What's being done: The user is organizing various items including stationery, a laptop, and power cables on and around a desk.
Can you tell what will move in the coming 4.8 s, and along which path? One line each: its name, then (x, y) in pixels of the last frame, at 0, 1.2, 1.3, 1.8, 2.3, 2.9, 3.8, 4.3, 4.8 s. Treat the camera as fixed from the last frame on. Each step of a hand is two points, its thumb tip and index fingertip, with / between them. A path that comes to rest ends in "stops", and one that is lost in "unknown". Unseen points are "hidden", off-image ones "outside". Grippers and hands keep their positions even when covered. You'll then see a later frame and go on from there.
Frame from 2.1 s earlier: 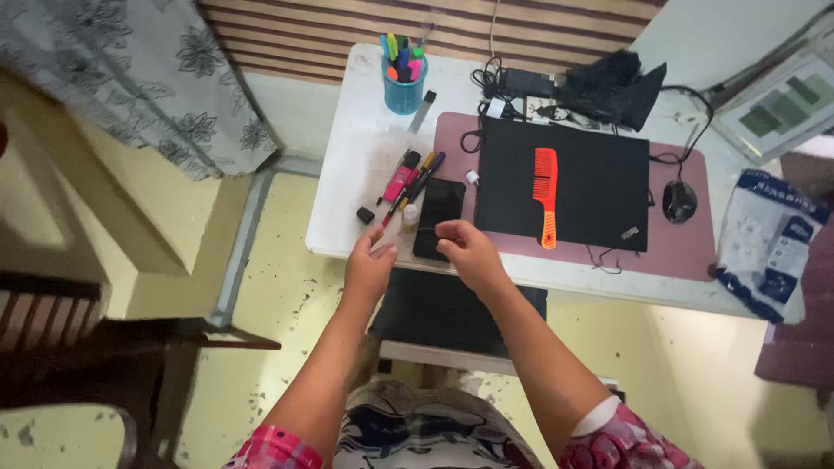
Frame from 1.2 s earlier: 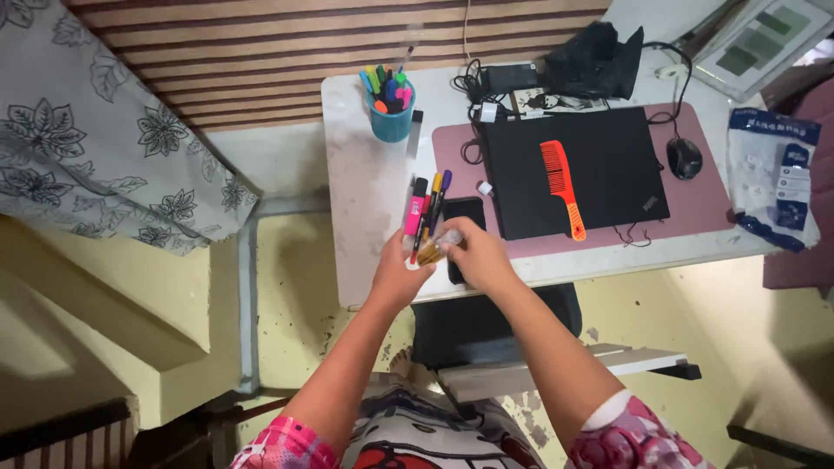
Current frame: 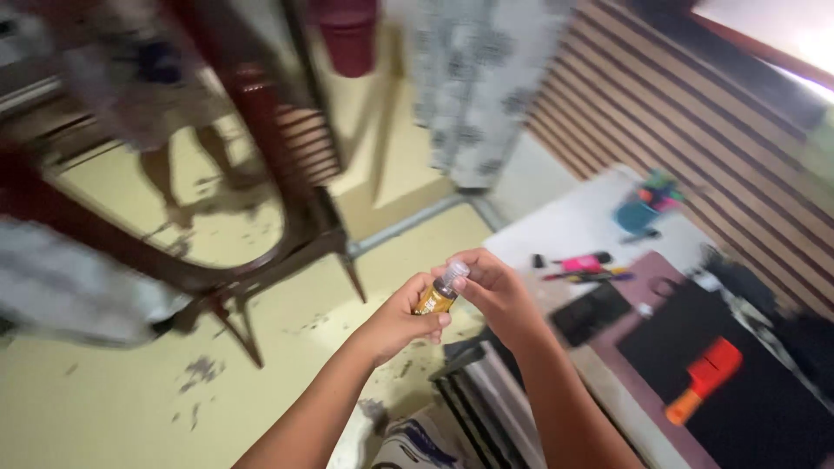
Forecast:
small bottle of amber liquid: (440, 292) outside outside outside outside outside outside outside outside
left hand: (449, 318)/(453, 285) outside outside outside outside outside outside outside outside
right hand: (455, 281)/(451, 267) outside outside outside outside outside outside outside outside

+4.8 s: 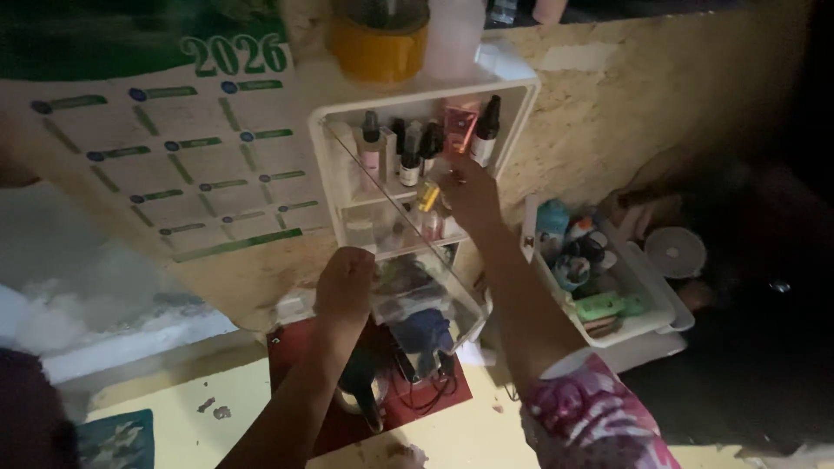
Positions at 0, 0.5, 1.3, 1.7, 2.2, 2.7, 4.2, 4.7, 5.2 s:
small bottle of amber liquid: (430, 193) (395, 177) (403, 170) (403, 170) (403, 170) hidden hidden hidden hidden
clear plastic cabinet door: (401, 248) (414, 245) (401, 202) (410, 170) (412, 157) (412, 157) hidden hidden hidden
left hand: (367, 256)/(370, 265) (359, 268)/(364, 270) (450, 250)/(437, 230) (456, 210)/(436, 184) (496, 300)/(494, 272) outside outside outside outside
right hand: (436, 177)/(442, 157) (397, 169)/(405, 160) (582, 236)/(568, 228) (627, 275)/(610, 264) (655, 395)/(645, 378) outside outside outside outside

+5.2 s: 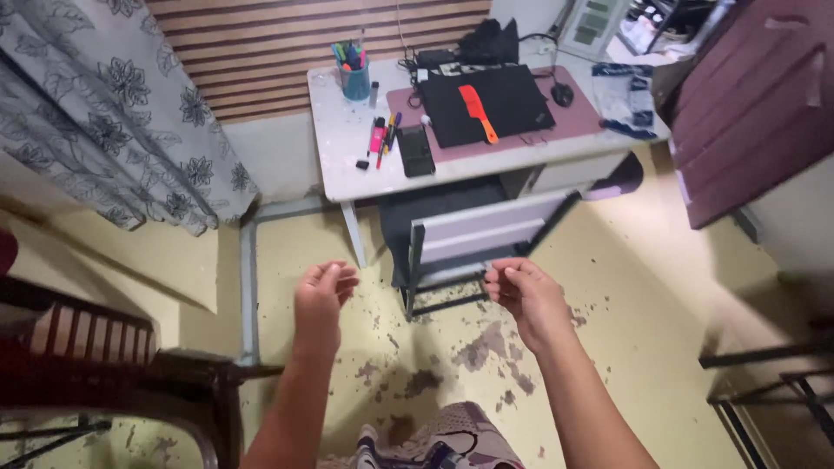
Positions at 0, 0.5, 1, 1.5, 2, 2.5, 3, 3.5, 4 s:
blue pen cup with markers: (354, 79) (354, 79) (354, 79) (365, 84) (358, 103) (347, 116) (353, 116) (354, 96) (355, 112)
green highlighter: hidden (359, 48) (359, 48) (370, 66) (370, 88) (362, 117) (370, 126) (371, 121) (372, 116)
left hand: (334, 270)/(344, 266) (346, 160)/(353, 159) (346, 111)/(350, 110) (364, 84)/(356, 92) (348, 91)/(353, 95) (340, 119)/(335, 116) (331, 128)/(332, 131) (369, 98)/(327, 70) (352, 91)/(344, 84)
right hand: (510, 268)/(498, 263) (463, 137)/(454, 137) (418, 84)/(411, 85) (417, 102)/(410, 102) (408, 107)/(401, 108) (384, 107)/(384, 109) (367, 101)/(385, 92) (390, 109)/(393, 106) (376, 99)/(377, 101)

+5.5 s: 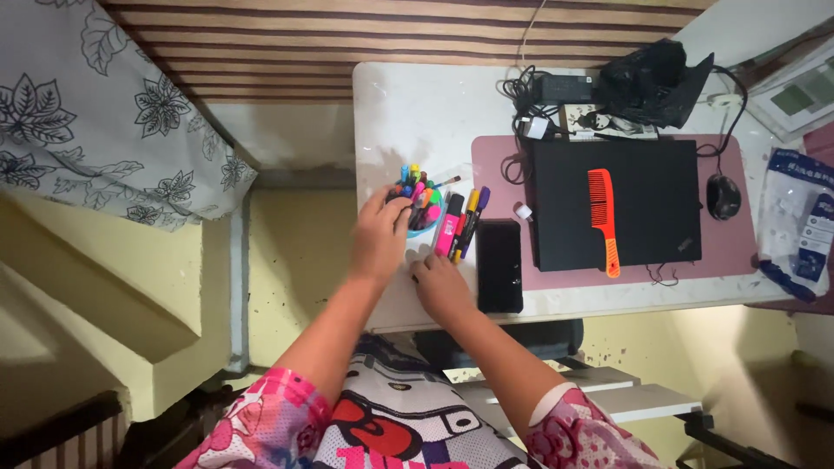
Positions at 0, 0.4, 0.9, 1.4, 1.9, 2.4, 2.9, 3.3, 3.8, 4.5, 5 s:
small black cap: (417, 275) (450, 263) hidden hidden hidden hidden hidden hidden (519, 214) (418, 243) (387, 248)
green highlighter: (435, 198) (434, 196) (435, 194) (436, 184) (442, 191) (438, 190) (454, 188) (451, 187) (434, 198) stops
left hand: (407, 213)/(409, 202) (407, 227)/(412, 211) (378, 219)/(376, 197) (390, 225)/(402, 214) (397, 206)/(403, 192) (394, 186)/(392, 168) (391, 218)/(398, 170) (413, 206)/(408, 155) (386, 231)/(365, 203) (424, 255)/(421, 230) (392, 254)/(393, 245)
right hand: (425, 282)/(417, 271) (439, 271)/(442, 253) (465, 229)/(464, 223) (429, 225)/(434, 209) (429, 228)/(433, 206) (438, 210)/(441, 186) (459, 192)/(464, 170) (462, 188)/(468, 165) (538, 193)/(522, 197) (437, 243)/(430, 230) (445, 254)/(446, 242)

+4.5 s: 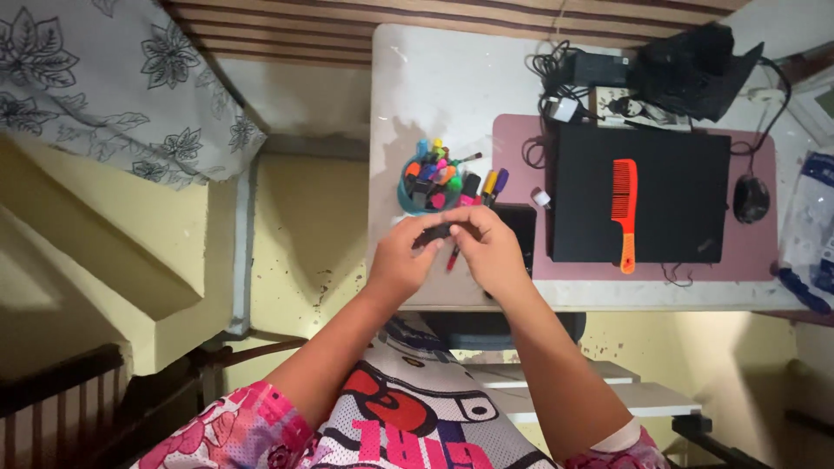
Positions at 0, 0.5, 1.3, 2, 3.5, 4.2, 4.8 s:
small black cap: (437, 232) (401, 232) stops
pink highlighter with black cap: (468, 191) (468, 191) (446, 218) (486, 239) hidden hidden hidden
red and black pen: (453, 257) (453, 257) (453, 257) (453, 257) (470, 250) (496, 215) (445, 206)
left hand: (439, 243)/(438, 218) (404, 238)/(405, 229) (382, 241)/(382, 235) (430, 222)/(430, 214) (417, 221)/(429, 188) (434, 216)/(426, 149) (445, 177)/(422, 135)
right hand: (453, 231)/(447, 217) (458, 242)/(460, 229) (444, 220)/(471, 216) (484, 223)/(490, 228) (473, 231)/(480, 225) (481, 218)/(487, 211) (432, 210)/(437, 195)

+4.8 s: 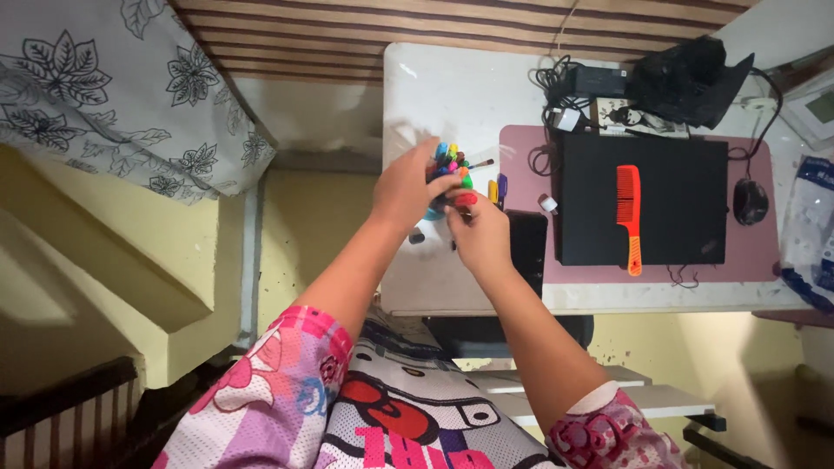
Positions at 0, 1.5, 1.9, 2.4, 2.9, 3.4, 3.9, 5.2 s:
red and black pen: (463, 201) (427, 182) (430, 186) (433, 191) (418, 186) (421, 185) (426, 189) (421, 196)
purple and black pen: (502, 193) (502, 193) (492, 251) (476, 244) (506, 191) (443, 172) (443, 171) (435, 183)
yellow and black pen: (493, 195) (493, 195) (493, 195) (493, 195) (493, 195) hidden hidden (511, 207)
left hand: (458, 179)/(435, 140) (428, 207)/(427, 202) (432, 201)/(421, 176) (433, 201)/(423, 165) (420, 198)/(415, 160) (419, 202)/(414, 162) (423, 208)/(418, 163) (427, 218)/(411, 171)
right hand: (445, 211)/(450, 197) (486, 197)/(497, 174) (483, 199)/(488, 190) (473, 209)/(481, 205) (521, 165)/(526, 156) (432, 193)/(437, 186) (461, 224)/(441, 179) (501, 211)/(503, 205)

